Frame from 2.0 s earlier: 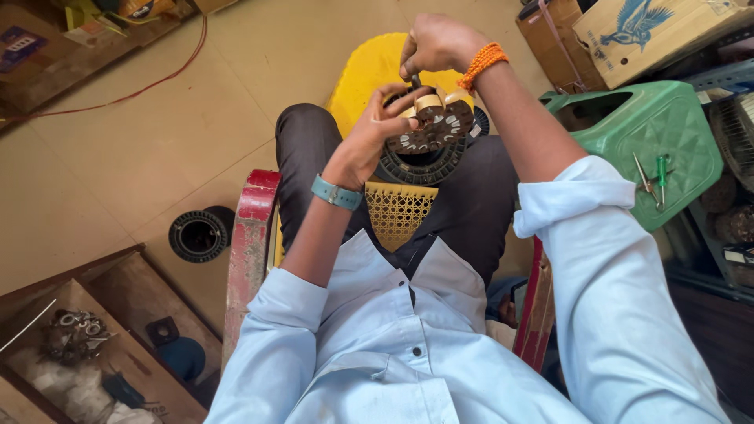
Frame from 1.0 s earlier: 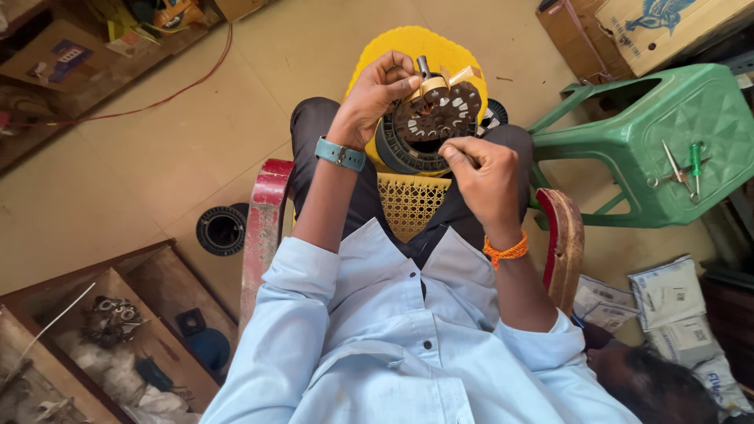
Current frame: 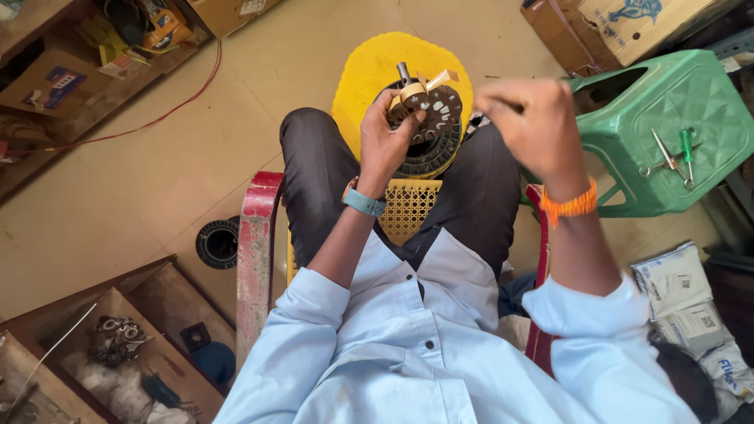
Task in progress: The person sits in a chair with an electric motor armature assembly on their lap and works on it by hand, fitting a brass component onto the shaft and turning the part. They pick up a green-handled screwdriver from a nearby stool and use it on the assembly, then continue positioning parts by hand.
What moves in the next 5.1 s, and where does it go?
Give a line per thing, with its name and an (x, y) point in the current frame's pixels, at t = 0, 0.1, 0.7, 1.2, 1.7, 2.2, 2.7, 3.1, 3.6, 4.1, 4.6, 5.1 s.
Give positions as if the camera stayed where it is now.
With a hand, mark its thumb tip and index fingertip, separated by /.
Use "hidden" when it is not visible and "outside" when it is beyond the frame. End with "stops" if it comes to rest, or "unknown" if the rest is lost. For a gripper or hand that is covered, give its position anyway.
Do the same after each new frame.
left hand: (421, 114)/(411, 103) (422, 113)/(411, 102) (400, 94)/(396, 74) (417, 89)/(418, 79) (413, 83)/(415, 77) (427, 115)/(416, 92) (430, 108)/(415, 90) (411, 98)/(395, 70) (419, 91)/(417, 71) (411, 88)/(415, 78) (424, 112)/(414, 92) (428, 110)/(417, 91)
right hand: (485, 102)/(485, 99) (464, 66)/(464, 61) (411, 60)/(410, 53) (442, 76)/(448, 72) (433, 155)/(438, 161) (496, 136)/(496, 134) (438, 24)/(438, 16) (417, 51)/(415, 42) (443, 92)/(452, 88) (435, 156)/(437, 161) (490, 124)/(492, 122) (429, 35)/(429, 26)

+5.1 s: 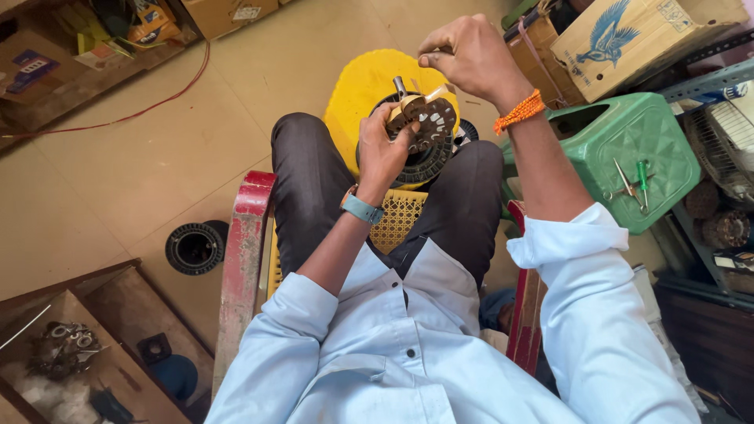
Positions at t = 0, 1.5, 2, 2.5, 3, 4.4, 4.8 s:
left hand: (416, 125)/(407, 108) (397, 111)/(382, 73) (404, 126)/(403, 106) (404, 121)/(403, 106) (405, 119)/(403, 104) (426, 130)/(392, 90) (421, 122)/(384, 79)
right hand: (423, 56)/(423, 48) (475, 122)/(473, 116) (478, 121)/(477, 117) (479, 118)/(478, 114) (466, 82)/(471, 80) (405, 56)/(407, 46) (404, 66)/(406, 55)

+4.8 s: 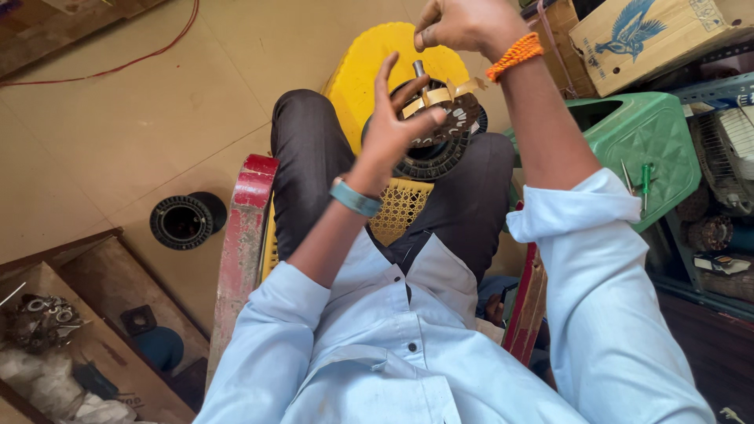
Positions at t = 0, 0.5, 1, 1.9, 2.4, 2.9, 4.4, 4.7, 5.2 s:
motor armature assembly with shaft: (442, 115) (435, 117) (429, 113) (422, 114) (420, 112) (417, 115) stops
left hand: (433, 109)/(396, 57) (406, 74)/(391, 37) (418, 82)/(422, 42) (417, 117)/(418, 81) (411, 108)/(405, 85) (411, 112)/(408, 91) (406, 112)/(401, 97) stops
right hand: (418, 44)/(420, 30) (427, 44)/(428, 33) (445, 147)/(440, 150) (462, 168)/(470, 148) (442, 77)/(440, 64) (439, 92)/(439, 76) (450, 101)/(454, 70) (443, 99)/(449, 78) (443, 106)/(447, 86)

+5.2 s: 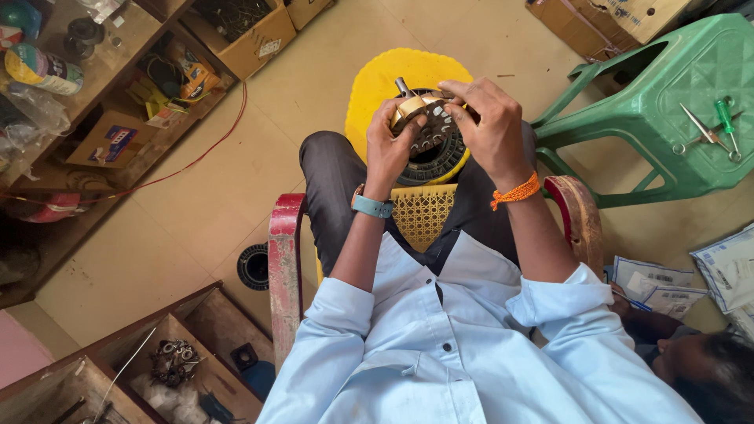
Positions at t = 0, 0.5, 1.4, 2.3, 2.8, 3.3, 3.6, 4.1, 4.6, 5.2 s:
motor armature assembly with shaft: (424, 122) (421, 121) (415, 123) (408, 127) stops
left hand: (422, 120)/(412, 106) (424, 119)/(413, 105) (416, 119)/(409, 104) (407, 104)/(401, 97) (404, 100)/(398, 97) (410, 101)/(404, 96) (410, 103)/(405, 99) (407, 108)/(401, 105) stops
right hand: (447, 108)/(445, 89) (443, 99)/(445, 99) (429, 107)/(433, 105) (431, 112)/(429, 112) (417, 116)/(425, 104) (428, 118)/(431, 113) (451, 114)/(434, 124) (426, 120)/(425, 121) (434, 123)/(430, 119) (424, 118)/(416, 122)

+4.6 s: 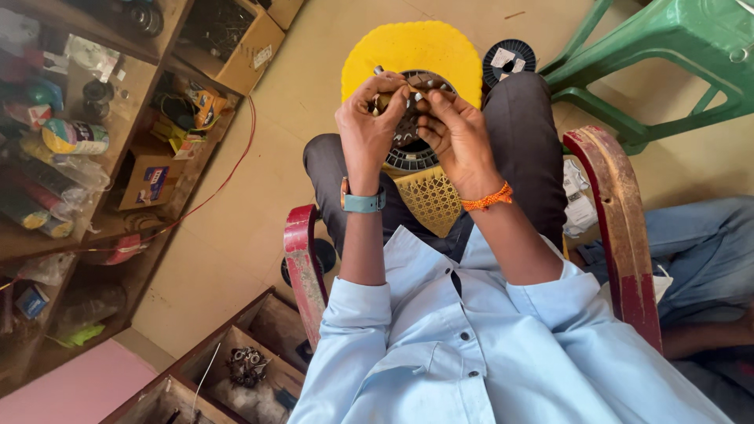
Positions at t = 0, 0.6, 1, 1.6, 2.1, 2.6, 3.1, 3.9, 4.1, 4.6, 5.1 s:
motor armature assembly with shaft: (408, 111) (405, 112) (404, 115) (407, 116) (398, 115) (397, 115) stops
left hand: (403, 88)/(397, 87) (400, 92)/(395, 89) (403, 96)/(397, 90) (405, 96)/(399, 90) (396, 96)/(391, 89) (394, 96)/(389, 89) (387, 97)/(381, 93) (386, 96)/(380, 92) (385, 94)/(380, 91) (381, 102)/(379, 94) (383, 107)/(365, 71)
right hand: (434, 96)/(430, 93) (423, 94)/(416, 100) (421, 93)/(422, 95) (427, 99)/(426, 96) (408, 110)/(408, 95) (415, 103)/(410, 95) (406, 125)/(400, 96) (401, 93)/(406, 90) (400, 98)/(401, 90) (398, 96)/(403, 92) (407, 92)/(407, 82)

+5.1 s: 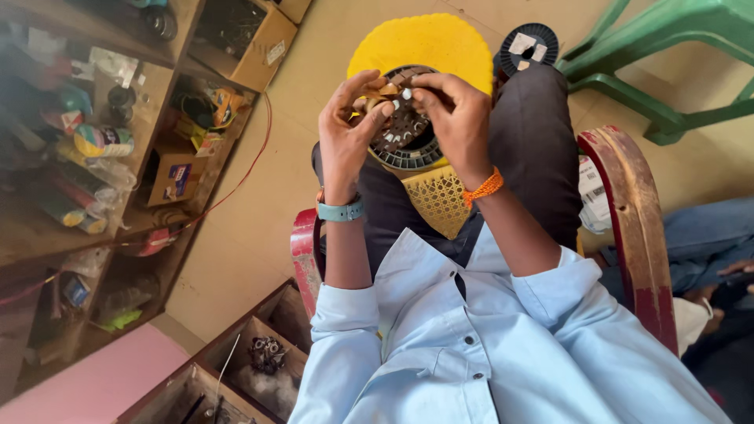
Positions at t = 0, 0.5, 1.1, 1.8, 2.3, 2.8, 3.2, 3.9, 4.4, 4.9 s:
motor armature assembly with shaft: (399, 114) (398, 117) (398, 118) (369, 125) (408, 120) (409, 118) (415, 109) (411, 111) (401, 118) (398, 119)
green-handled screwdriver: hidden hidden hidden outside (721, 39) (578, 93) (463, 136) (426, 131) (420, 137) (420, 109)
left hand: (391, 107)/(372, 70) (394, 117)/(381, 93) (396, 118)/(386, 93) (361, 133)/(323, 98) (401, 142)/(362, 98) (411, 127)/(377, 88) (410, 111)/(363, 77) (396, 105)/(391, 93) (382, 111)/(377, 101) (386, 114)/(379, 103)
right hand: (415, 91)/(415, 80) (411, 98)/(416, 89) (407, 101)/(409, 90) outside unknown

